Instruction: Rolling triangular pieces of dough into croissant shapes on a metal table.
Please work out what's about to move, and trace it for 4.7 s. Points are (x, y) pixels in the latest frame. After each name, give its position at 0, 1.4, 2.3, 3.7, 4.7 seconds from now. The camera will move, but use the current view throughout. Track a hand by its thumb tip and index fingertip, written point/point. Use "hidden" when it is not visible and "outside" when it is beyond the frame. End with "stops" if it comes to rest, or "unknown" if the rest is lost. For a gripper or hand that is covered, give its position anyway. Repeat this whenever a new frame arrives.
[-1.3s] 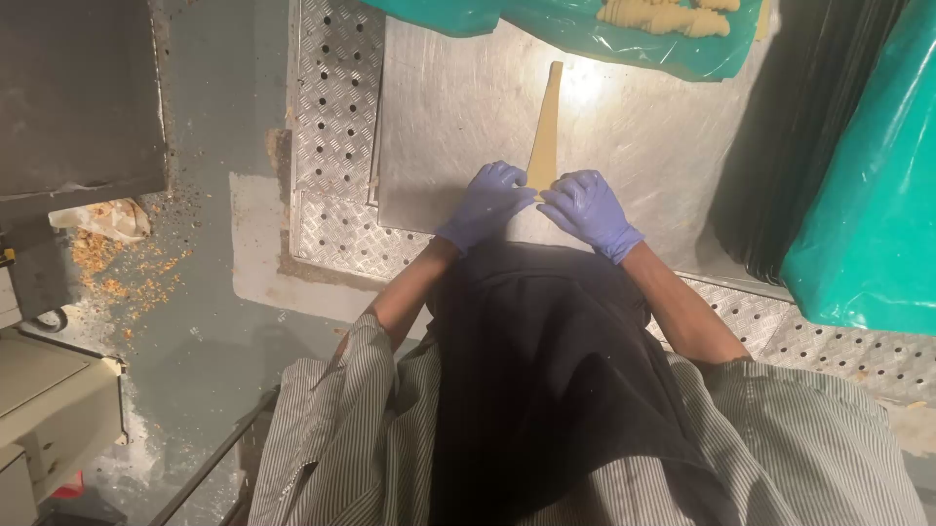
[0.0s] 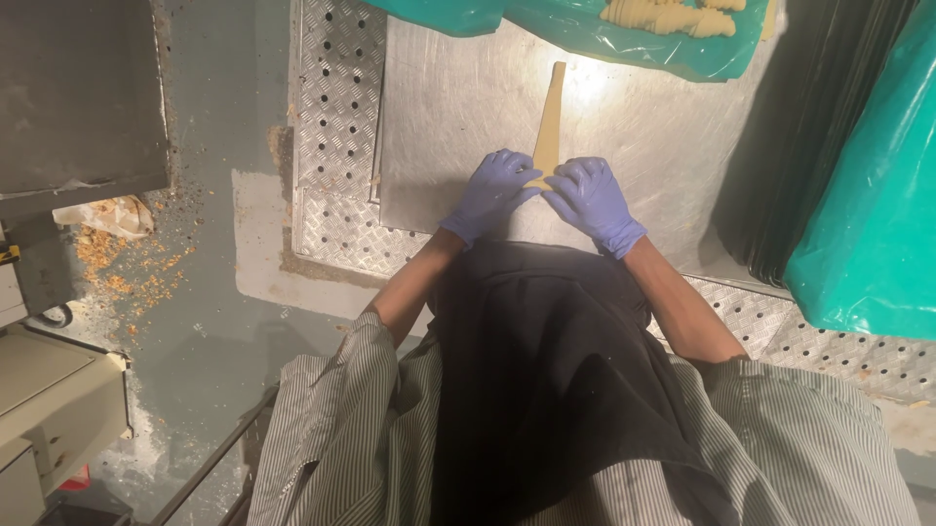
croissant dough piece: (547, 149) (549, 147) (579, 155) (601, 165) (606, 165)
left hand: (538, 193)/(540, 173) (538, 180)/(541, 158) (557, 154)/(578, 147) (589, 179)/(607, 155) (595, 178)/(610, 152)
right hand: (547, 194)/(550, 182) (549, 182)/(552, 163) (590, 167)/(589, 126) (607, 179)/(611, 121) (614, 178)/(621, 120)

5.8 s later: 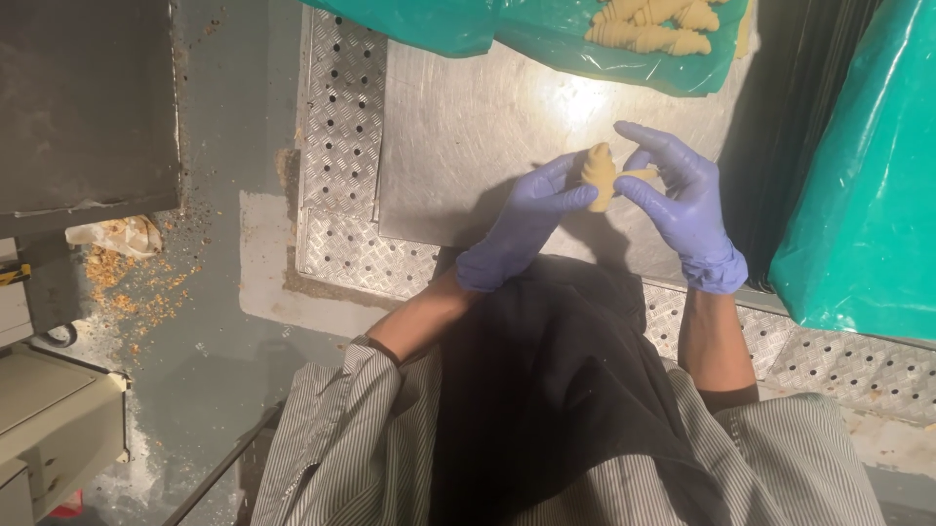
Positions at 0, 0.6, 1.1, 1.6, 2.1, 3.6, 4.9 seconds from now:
croissant dough piece: (600, 177) (594, 176) (599, 178) (603, 175) (625, 163) outside outside
left hand: (590, 189)/(603, 157) (588, 187)/(603, 162) (589, 189)/(601, 156) (588, 185)/(603, 158) (610, 175)/(632, 149) outside (627, 161)/(642, 151)
right hand: (612, 186)/(620, 130) (608, 184)/(616, 129) (617, 179)/(623, 129) (623, 172)/(621, 129) (634, 157)/(649, 94) (672, 125)/(658, 103) outside

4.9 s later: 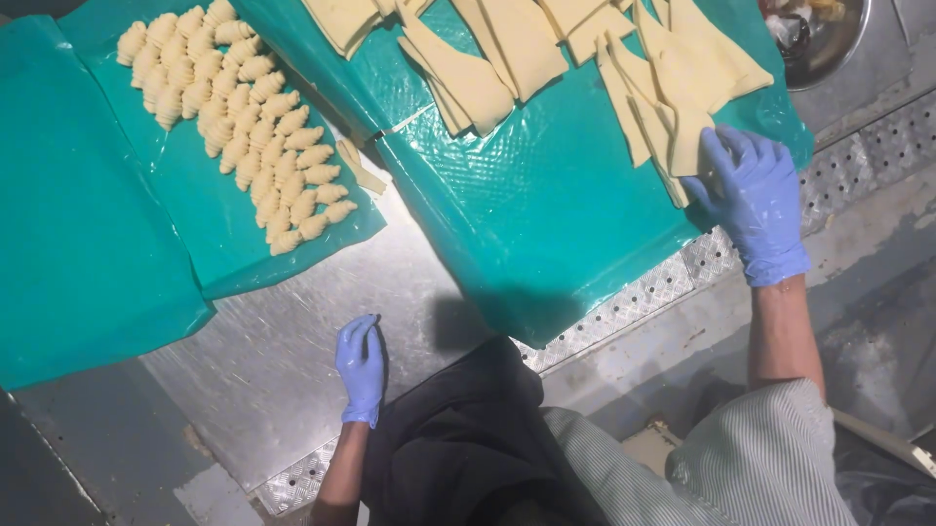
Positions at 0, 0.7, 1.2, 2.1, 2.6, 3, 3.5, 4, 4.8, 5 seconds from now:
croissant dough piece: (687, 124) (678, 133) (566, 230) (335, 407) (356, 412) (354, 394) (365, 380) (367, 352) (342, 342) (336, 335)
flat dough triangle: (687, 129) (680, 137) (572, 225) (350, 412) (420, 319) hidden hidden hidden hidden hidden
left hand: (373, 330)/(376, 318) (383, 333)/(386, 324) (451, 361)/(438, 348) (375, 428)/(372, 430) (348, 416)/(358, 401) (339, 401)/(352, 396) (363, 399)/(374, 394) (365, 369)/(389, 366) (410, 387)/(371, 355) (408, 379)/(369, 347)
right hand: (689, 182)/(711, 136) (679, 182)/(689, 143) (597, 219)/(593, 215) (359, 420)/(343, 416) (451, 309)/(447, 304) unknown

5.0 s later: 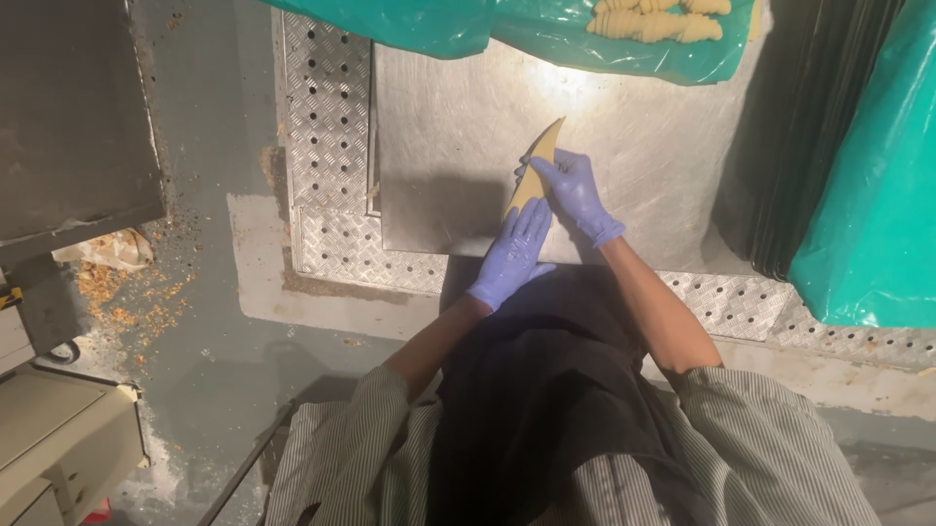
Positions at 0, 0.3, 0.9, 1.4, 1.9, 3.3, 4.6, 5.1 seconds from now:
croissant dough piece: (532, 175) (539, 157) (546, 124) (546, 121) (550, 155) (551, 166) (547, 158) (545, 162)
left hand: (554, 266)/(546, 210) (556, 264)/(550, 210) (560, 265)/(553, 208) (559, 264)/(553, 208) (538, 263)/(536, 220) (540, 219)/(545, 186) (536, 221)/(536, 204) (532, 227)/(525, 223)
right hand: (533, 160)/(523, 163) (539, 106)/(528, 114) (556, 2)/(545, 18) outside (572, 137)/(571, 118) (561, 220)/(559, 206) (545, 223)/(555, 208) (549, 225)/(551, 219)

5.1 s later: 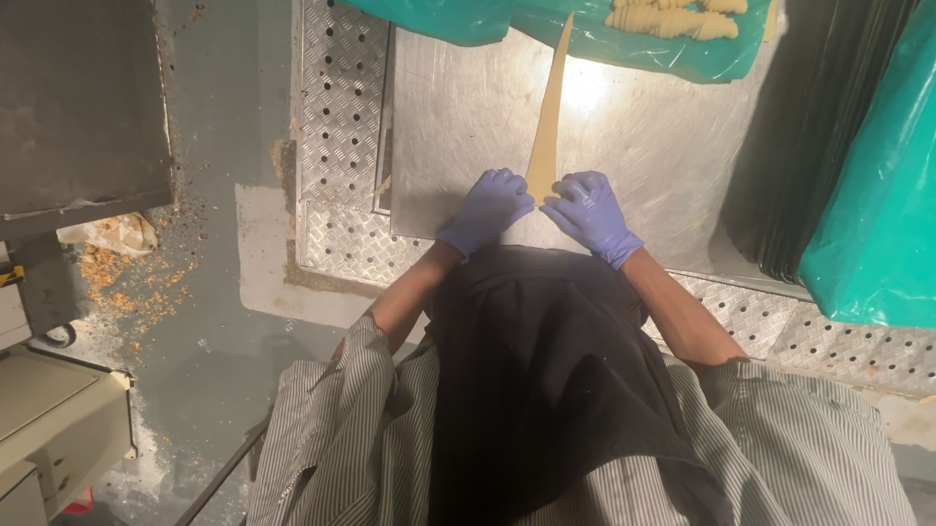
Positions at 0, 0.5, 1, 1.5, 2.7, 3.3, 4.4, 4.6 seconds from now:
left hand: (530, 211)/(523, 207) (535, 212)/(536, 195) (534, 208)/(534, 193) (532, 203)/(532, 190) (532, 193)/(533, 175) (531, 187)/(532, 172) (531, 171)/(549, 139) (545, 157)/(547, 141)
right hand: (546, 209)/(549, 203) (547, 207)/(551, 200) (547, 206)/(552, 198) (547, 199)/(549, 189) (541, 191)/(542, 180) (537, 188)/(537, 169) (545, 178)/(553, 149) (547, 174)/(566, 120)

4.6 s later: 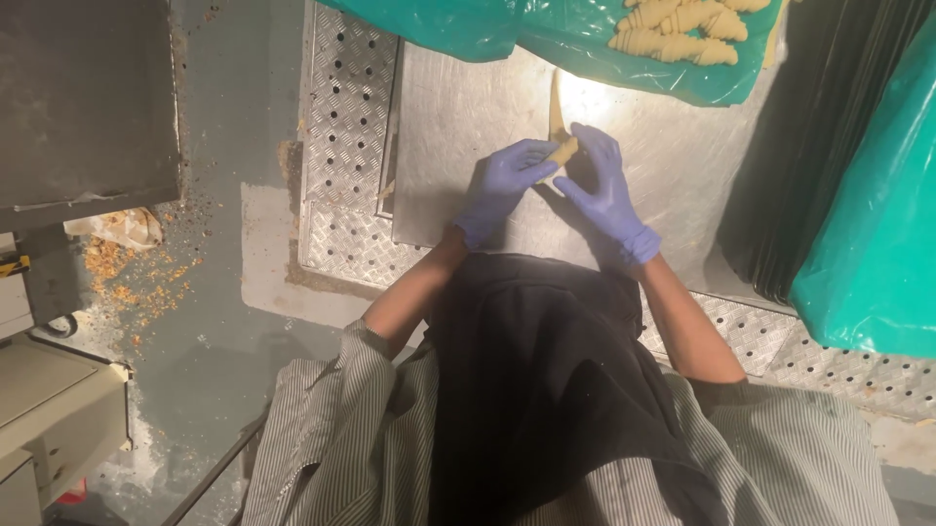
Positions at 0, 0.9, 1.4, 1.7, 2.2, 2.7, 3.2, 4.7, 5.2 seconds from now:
croissant dough piece: (562, 152) (598, 176) (601, 183) stops
left hand: (552, 166)/(555, 150) (585, 193)/(602, 176) (585, 197)/(599, 168) (587, 197)/(599, 170) (593, 201)/(606, 177) (590, 193)/(604, 173) (596, 198)/(612, 175) (593, 192)/(611, 175) (594, 190)/(613, 172)
right hand: (554, 182)/(575, 130) (598, 193)/(606, 195) (611, 196)/(619, 196) (611, 198)/(617, 196) (608, 198)/(614, 196) (616, 198)/(623, 197) (615, 196)/(620, 193) (617, 188)/(621, 187) (622, 184)/(627, 185)

